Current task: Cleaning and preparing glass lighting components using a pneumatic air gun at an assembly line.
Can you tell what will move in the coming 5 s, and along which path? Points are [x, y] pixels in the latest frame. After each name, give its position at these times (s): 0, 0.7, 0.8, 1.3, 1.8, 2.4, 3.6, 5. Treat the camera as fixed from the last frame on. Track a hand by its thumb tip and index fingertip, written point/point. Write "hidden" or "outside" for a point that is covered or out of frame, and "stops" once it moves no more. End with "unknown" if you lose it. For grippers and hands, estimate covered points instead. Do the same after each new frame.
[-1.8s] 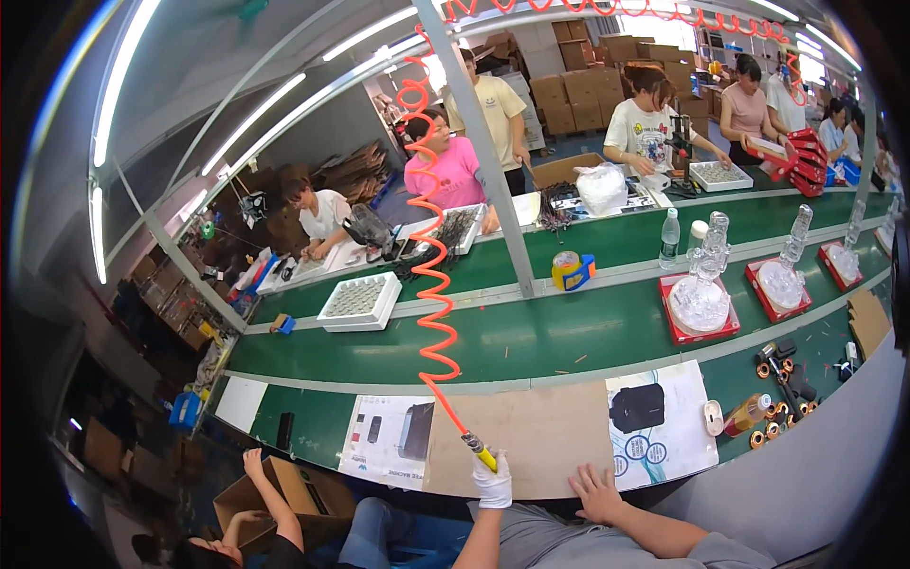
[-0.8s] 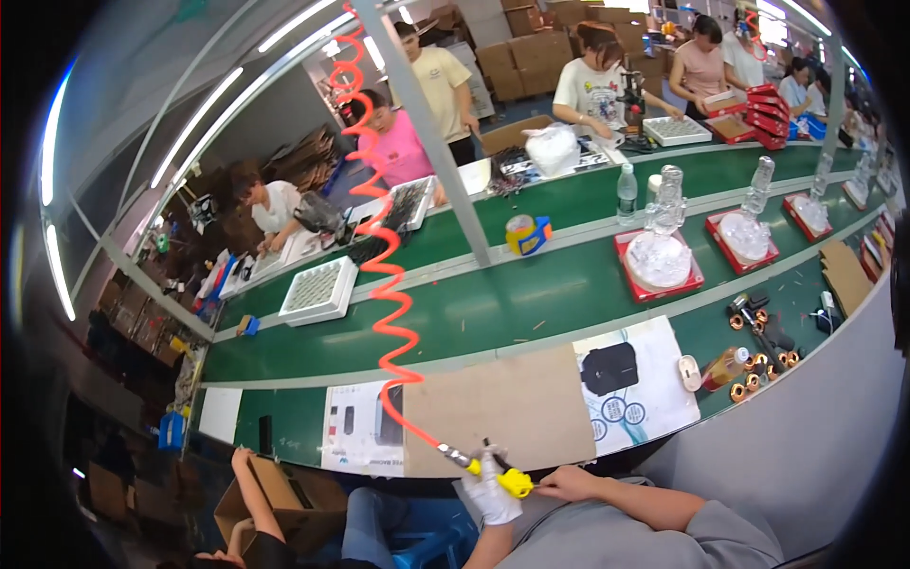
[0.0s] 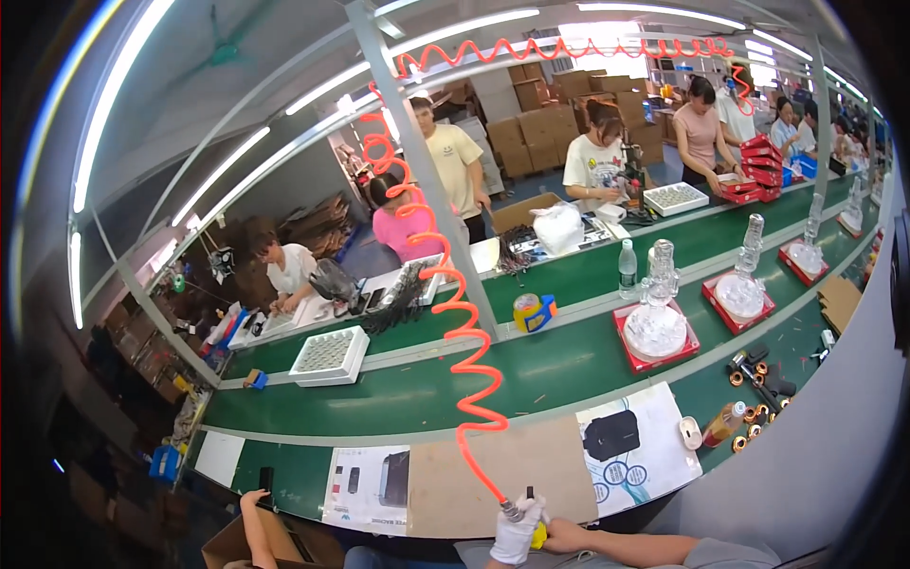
yellow air gun with orange coiled hose: [535, 531] [530, 505] [525, 505] [551, 502] [529, 517] [481, 493] [498, 496] [472, 502]
glass lamp on red square base: [655, 320] [655, 320] [655, 320] [655, 320] [655, 320] [655, 320] [571, 454] [567, 453]
left hand: [535, 501]/[541, 504] [548, 491]/[553, 500] [542, 489]/[549, 498] [568, 494]/[566, 503] [544, 505]/[543, 510] [492, 500]/[474, 490] [503, 505]/[491, 489] [479, 509]/[464, 495]
right hand: [533, 543]/[542, 542] [540, 522]/[540, 521] [542, 523]/[542, 521] [539, 520]/[534, 511] [551, 533]/[542, 515] [634, 263]/[667, 243] [540, 428]/[575, 401] [630, 491]/[630, 492]

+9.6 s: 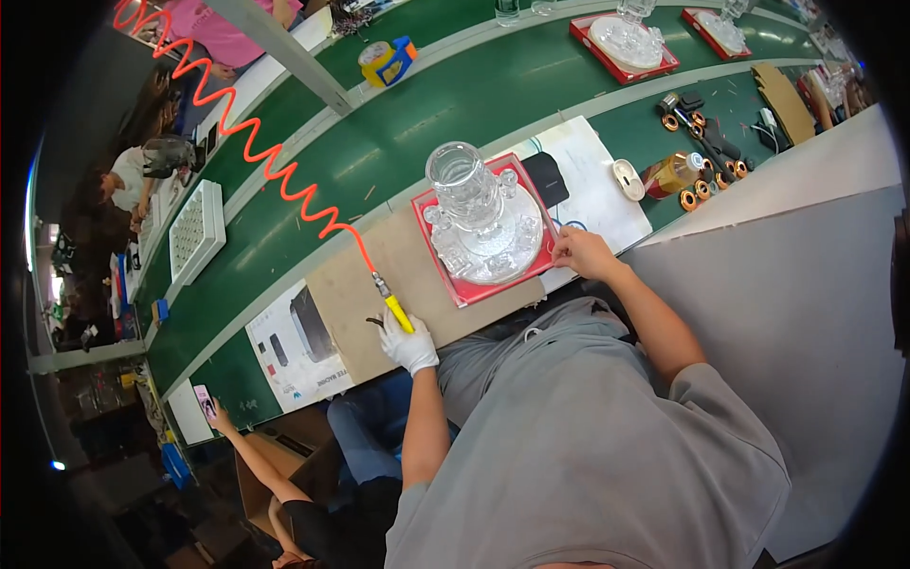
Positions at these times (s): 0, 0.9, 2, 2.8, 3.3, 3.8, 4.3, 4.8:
yellow air gun with orange coiled hose: [398, 313] [398, 314] [427, 320] [558, 186] [558, 201] [557, 215] [557, 213] [625, 239]
left hand: [409, 316]/[388, 307] [409, 319]/[387, 309] [444, 324]/[420, 309] [506, 157]/[483, 135] [499, 160]/[452, 142] [480, 160]/[446, 161] [515, 178]/[498, 175] [430, 295]/[419, 286]
right hand: [559, 264]/[561, 260] [595, 279]/[597, 266] [522, 304]/[512, 273] [541, 196]/[547, 180] [507, 198]/[522, 175] [513, 195]/[516, 179] [509, 201]/[515, 179] [617, 189]/[590, 166]

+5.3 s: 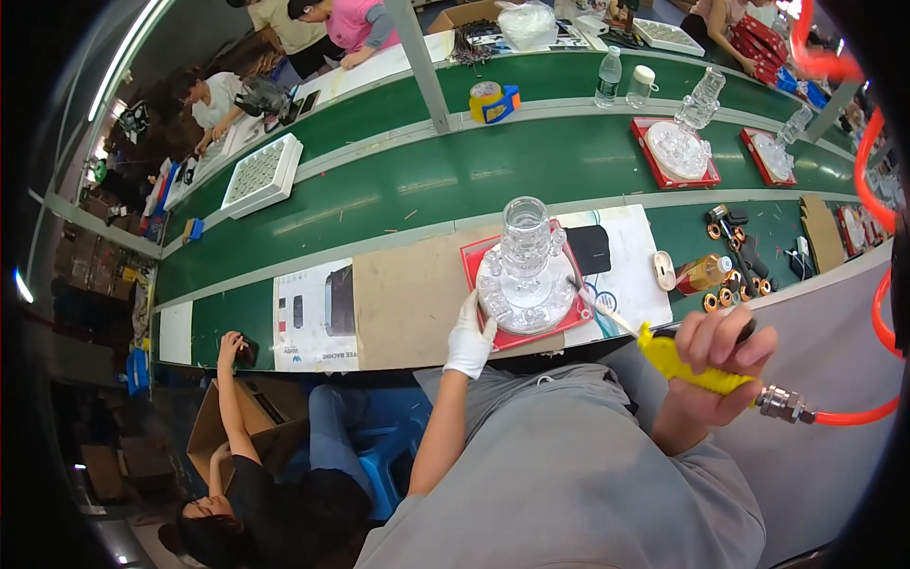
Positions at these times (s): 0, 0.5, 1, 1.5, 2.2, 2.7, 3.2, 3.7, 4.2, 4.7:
yellow air gun with orange coiled hose: [690, 367] [665, 348] [612, 331] [606, 320] [587, 342] [622, 327] [613, 335] [610, 278] [555, 224] [632, 272]
glass lamp on red square base: [526, 277] [526, 276] [527, 278] [526, 279] [527, 277] [525, 276] [523, 281] [514, 299] stops
left hand: [495, 321]/[473, 290] [494, 330]/[473, 298] [488, 330]/[476, 301] [486, 330]/[475, 300] [486, 343]/[471, 315] [512, 350]/[510, 341] [502, 352]/[505, 345] [485, 365]/[489, 359] [510, 368]/[506, 360] [508, 356]/[496, 348]
right hand: [759, 400]/[741, 361] [716, 358]/[691, 344] [617, 323]/[605, 317] [605, 301]/[597, 305] [578, 327]/[575, 333] [634, 304]/[624, 310] [620, 309]/[615, 320] [611, 251]/[609, 263] [559, 190]/[556, 196] [647, 237]/[640, 245]

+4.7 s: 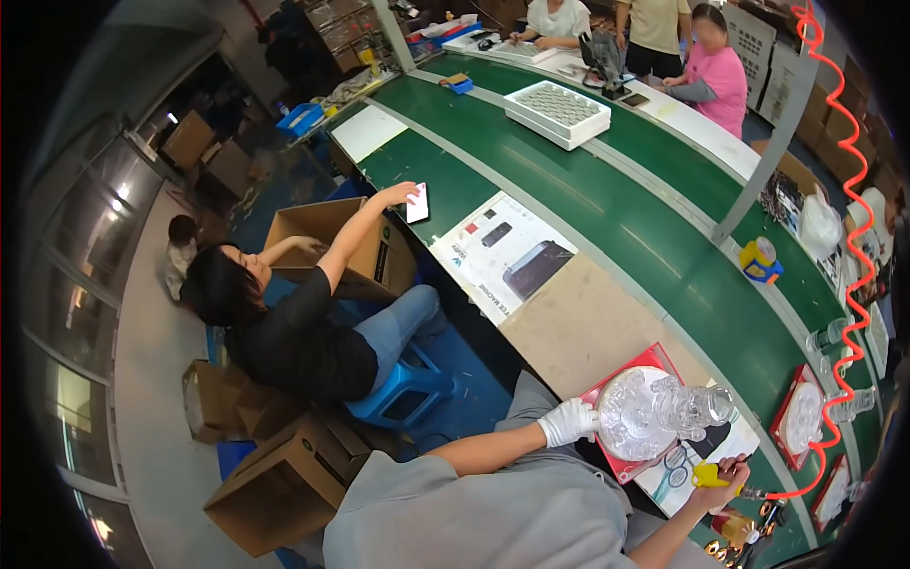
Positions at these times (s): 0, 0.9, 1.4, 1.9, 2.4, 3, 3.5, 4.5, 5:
yellow air gun with orange coiled hose: [714, 478] [698, 471] [685, 444] [673, 440] [671, 441] [672, 437] [672, 439] [671, 437] [635, 408]
glass lamp on red square base: [648, 413] [475, 194] [475, 194] [475, 194] [475, 194] [475, 194] [475, 194] [475, 194] hidden
left hand: [592, 438]/[592, 424] [469, 393]/[473, 389] [499, 414]/[498, 409] [568, 384]/[561, 349] unknown
right hand: [745, 468]/[737, 468] [724, 457]/[716, 457] [701, 422]/[694, 429] [685, 419]/[675, 425] [680, 419]/[673, 426] [679, 414]/[673, 423] [680, 416]/[673, 423] [679, 416]/[673, 422] [627, 406]/[633, 398]

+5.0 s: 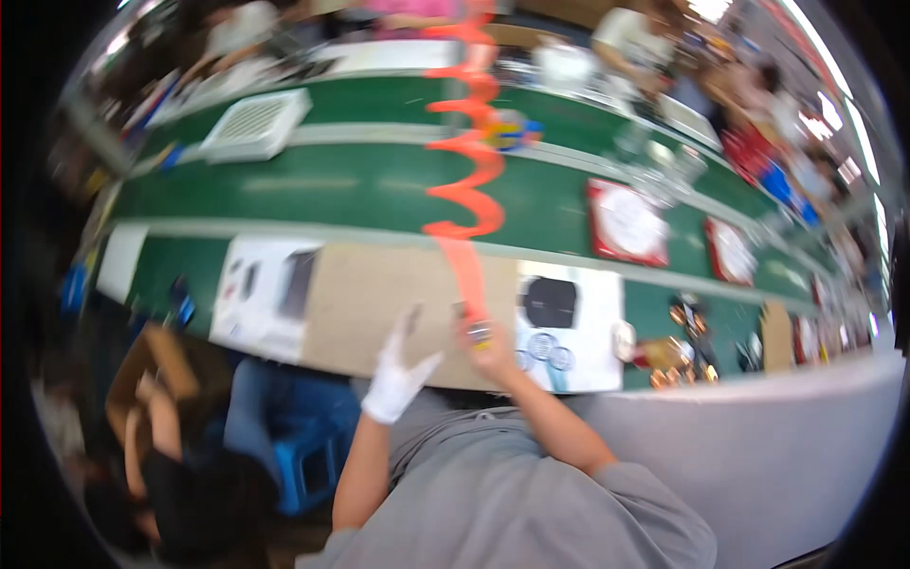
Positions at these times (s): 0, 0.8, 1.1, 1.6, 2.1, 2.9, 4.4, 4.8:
yellow air gun with orange coiled hose: [479, 337] [416, 350] [402, 353] [399, 374] [411, 407] [541, 391] hidden hidden
glass lamp on red square base: [631, 218] [631, 218] [662, 231] [617, 232] [473, 297] [483, 321] stops
left hand: [449, 359]/[424, 314] [425, 346]/[428, 348] [411, 337]/[416, 337] [425, 363]/[426, 362] [430, 393]/[439, 394] [517, 330]/[541, 310] [548, 279]/[531, 244] [534, 274]/[514, 250]
right hand: [469, 340]/[470, 330] [747, 187]/[765, 190] [706, 150]/[727, 149] [675, 154]/[711, 146] [492, 226]/[543, 184] [523, 380]/[519, 350] [517, 291]/[538, 268] [528, 289]/[551, 274]

